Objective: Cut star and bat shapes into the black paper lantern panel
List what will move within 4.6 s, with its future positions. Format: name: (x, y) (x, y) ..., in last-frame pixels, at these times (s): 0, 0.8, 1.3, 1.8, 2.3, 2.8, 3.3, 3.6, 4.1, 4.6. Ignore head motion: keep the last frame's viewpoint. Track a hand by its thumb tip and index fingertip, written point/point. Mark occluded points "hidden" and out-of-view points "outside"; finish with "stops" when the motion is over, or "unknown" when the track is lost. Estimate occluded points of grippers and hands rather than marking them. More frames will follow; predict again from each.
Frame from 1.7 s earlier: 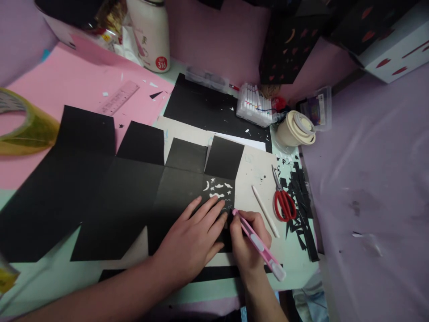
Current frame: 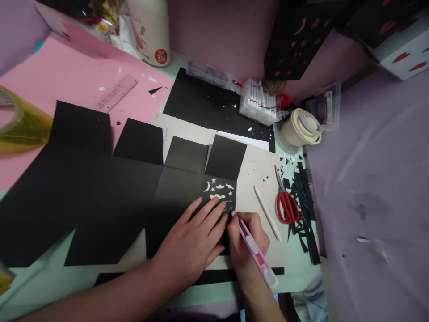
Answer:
pink craft knife: (255, 249) (257, 248) (257, 249) (258, 247) (257, 249) (269, 244) (260, 245) (259, 245) (259, 245) (264, 246)

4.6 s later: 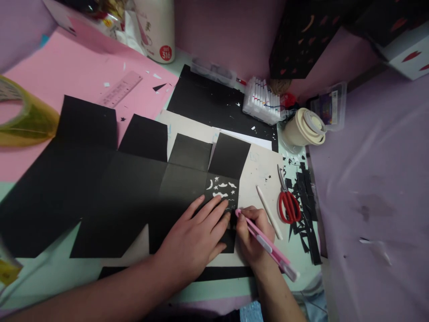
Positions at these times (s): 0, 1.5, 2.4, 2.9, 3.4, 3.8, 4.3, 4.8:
pink craft knife: (266, 244) (262, 243) (272, 233) (269, 231) (266, 229) stops
right hand: (240, 216)/(241, 218) (237, 215)/(239, 219) (248, 213)/(246, 212) (243, 214)/(244, 219) stops

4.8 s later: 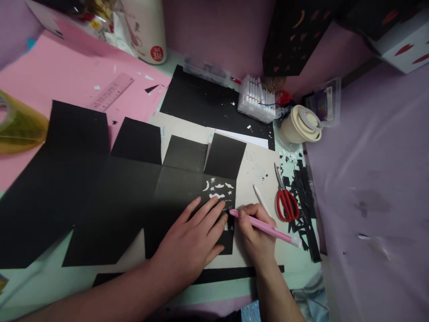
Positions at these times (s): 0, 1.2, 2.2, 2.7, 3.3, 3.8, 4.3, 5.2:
pink craft knife: (263, 227) (265, 228) (264, 227) (272, 217) (264, 213) stops

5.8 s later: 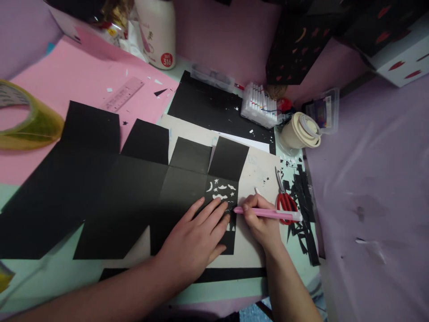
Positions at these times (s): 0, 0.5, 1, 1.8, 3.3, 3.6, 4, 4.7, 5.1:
pink craft knife: (266, 213) (265, 215) (270, 216) (265, 234) (265, 233) (266, 231) (270, 225) (267, 249) (276, 248)
black paper lantern template: (130, 195) (130, 195) (130, 195) (130, 195) (130, 195) (130, 195) (130, 195) (129, 212) (132, 223)
left hand: (229, 243)/(229, 218) (228, 242)/(230, 218) (229, 243)/(230, 218) (230, 242)/(230, 218) (229, 242)/(230, 218) (229, 244)/(230, 219) (229, 261)/(229, 220) (228, 270)/(231, 237) (229, 275)/(233, 252)
right hand: (243, 206)/(248, 214) (241, 208)/(245, 215) (246, 206)/(247, 214) (242, 212)/(241, 218) (241, 212)/(240, 220) (243, 211)/(242, 219) (249, 208)/(248, 215) (255, 231)/(248, 210) (268, 240)/(252, 216)

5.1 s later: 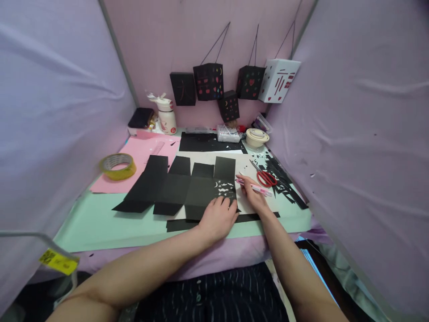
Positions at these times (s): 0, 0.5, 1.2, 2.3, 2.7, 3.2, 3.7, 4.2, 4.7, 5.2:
left hand: (236, 214)/(235, 203) (228, 211)/(234, 201) stops
right hand: (244, 180)/(236, 178) (238, 187)/(236, 188) (237, 188)/(235, 190) (236, 190)/(236, 191) (236, 190)/(236, 192) (236, 193)/(235, 193) (237, 191)/(236, 191) stops

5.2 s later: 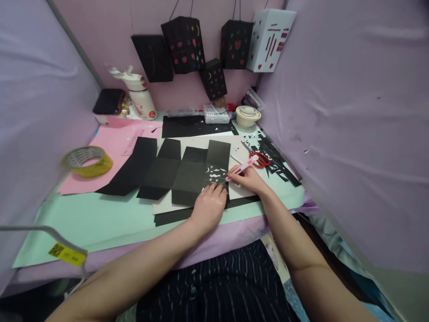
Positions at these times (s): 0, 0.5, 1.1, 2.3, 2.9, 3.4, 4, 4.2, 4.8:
pink craft knife: (242, 167) (241, 167) (242, 162) (238, 175) (237, 179) stops
black paper lantern template: (166, 173) (166, 173) (159, 173) (155, 174) stops
left hand: (222, 197)/(225, 191) (222, 197)/(225, 191) (226, 195)/(221, 182) (233, 201)/(222, 181) stops
right hand: (228, 175)/(227, 176) (228, 176)/(227, 178) (227, 166)/(227, 168) (224, 171)/(224, 175) (223, 175)/(222, 176) stops

